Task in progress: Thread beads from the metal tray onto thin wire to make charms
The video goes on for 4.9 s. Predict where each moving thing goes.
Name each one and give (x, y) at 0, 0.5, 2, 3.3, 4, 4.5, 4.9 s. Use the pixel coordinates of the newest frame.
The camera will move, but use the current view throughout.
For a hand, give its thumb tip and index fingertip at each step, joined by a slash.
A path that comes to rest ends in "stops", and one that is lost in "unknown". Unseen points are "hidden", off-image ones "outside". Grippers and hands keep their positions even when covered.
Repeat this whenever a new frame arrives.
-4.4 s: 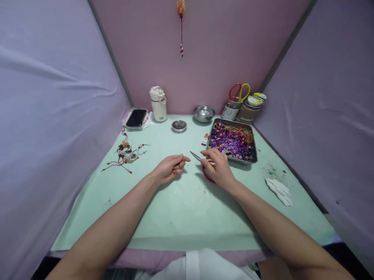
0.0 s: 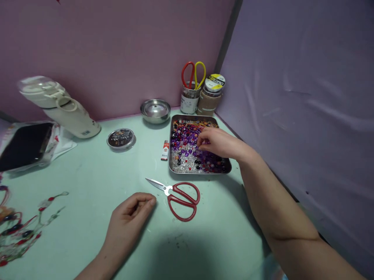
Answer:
thin beading wire: (155, 198) (156, 199) (157, 200) (149, 200) stops
left hand: (155, 200)/(154, 202) (155, 200)/(155, 203) (155, 202)/(156, 204) (146, 201)/(150, 201) (144, 202)/(148, 202) stops
right hand: (200, 146)/(199, 148) (195, 153)/(192, 158) (196, 153)/(194, 154) (153, 200)/(154, 196) (152, 201)/(155, 196) (153, 201)/(156, 198) (154, 201)/(157, 197)

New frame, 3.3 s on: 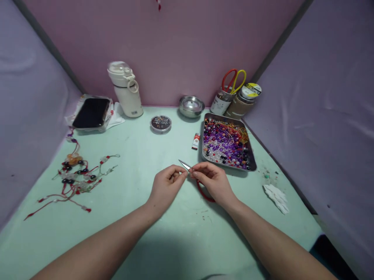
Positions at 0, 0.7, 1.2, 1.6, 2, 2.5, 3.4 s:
right hand: (193, 173)/(193, 170) (191, 174)/(191, 171) (191, 174)/(193, 173) (192, 175)/(194, 173) (192, 175)/(192, 174) (192, 175)/(190, 174) (198, 172)/(196, 178)

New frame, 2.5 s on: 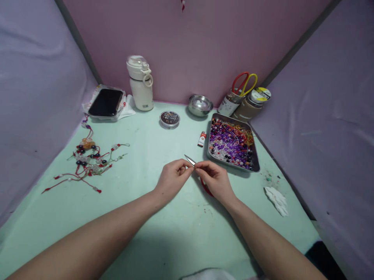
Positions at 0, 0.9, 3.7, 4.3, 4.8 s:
thin beading wire: (193, 167) (194, 166) (184, 162) stops
left hand: (192, 168)/(193, 171) (191, 162)/(195, 168) (186, 160)/(180, 163) (186, 161)/(182, 165) (186, 161)/(183, 165)

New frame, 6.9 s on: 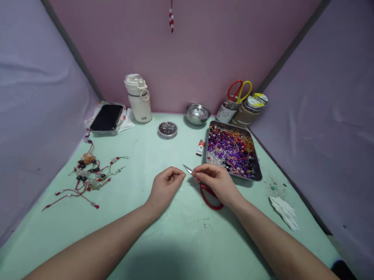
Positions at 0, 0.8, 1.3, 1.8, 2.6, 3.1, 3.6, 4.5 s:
right hand: (195, 175)/(194, 172) (195, 174)/(196, 172) (194, 175)/(196, 174) (192, 179)/(193, 177) (198, 175)/(198, 181) (198, 175)/(197, 179) (220, 154)/(218, 156) (205, 175)/(204, 173)

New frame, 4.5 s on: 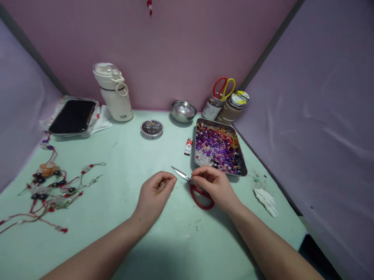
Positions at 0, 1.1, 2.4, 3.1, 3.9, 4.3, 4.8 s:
thin beading wire: (176, 179) (177, 182) (177, 183) (182, 184) (183, 187) (183, 184) (180, 183)
small clear bead: (191, 178) (188, 181) (188, 182) (185, 184) hidden hidden hidden
left hand: (176, 179)/(175, 183) (175, 182)/(177, 186) (175, 182)/(177, 186) (179, 185)/(181, 188) (183, 189)/(184, 183) (180, 185)/(183, 189) (179, 183)/(180, 188)
right hand: (194, 177)/(193, 175) (189, 182)/(190, 179) (189, 182)/(189, 180) (186, 185)/(186, 183) (192, 182)/(192, 188) (198, 178)/(196, 183) (204, 153)/(201, 156)

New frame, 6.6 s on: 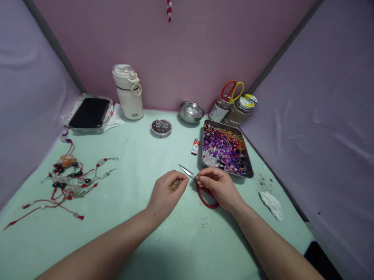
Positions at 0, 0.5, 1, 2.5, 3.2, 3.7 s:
thin beading wire: (188, 180) (187, 180) (187, 180) (177, 183) (179, 176) (189, 178)
left hand: (186, 180)/(188, 184) (185, 180)/(188, 185) (185, 181)/(188, 185) (182, 171)/(180, 174) (180, 170)/(177, 173) (187, 175)/(187, 177)
right hand: (199, 178)/(199, 175) (199, 178)/(200, 175) (198, 179)/(199, 177) (181, 207)/(171, 205) (199, 192)/(193, 193) (207, 180)/(205, 181)

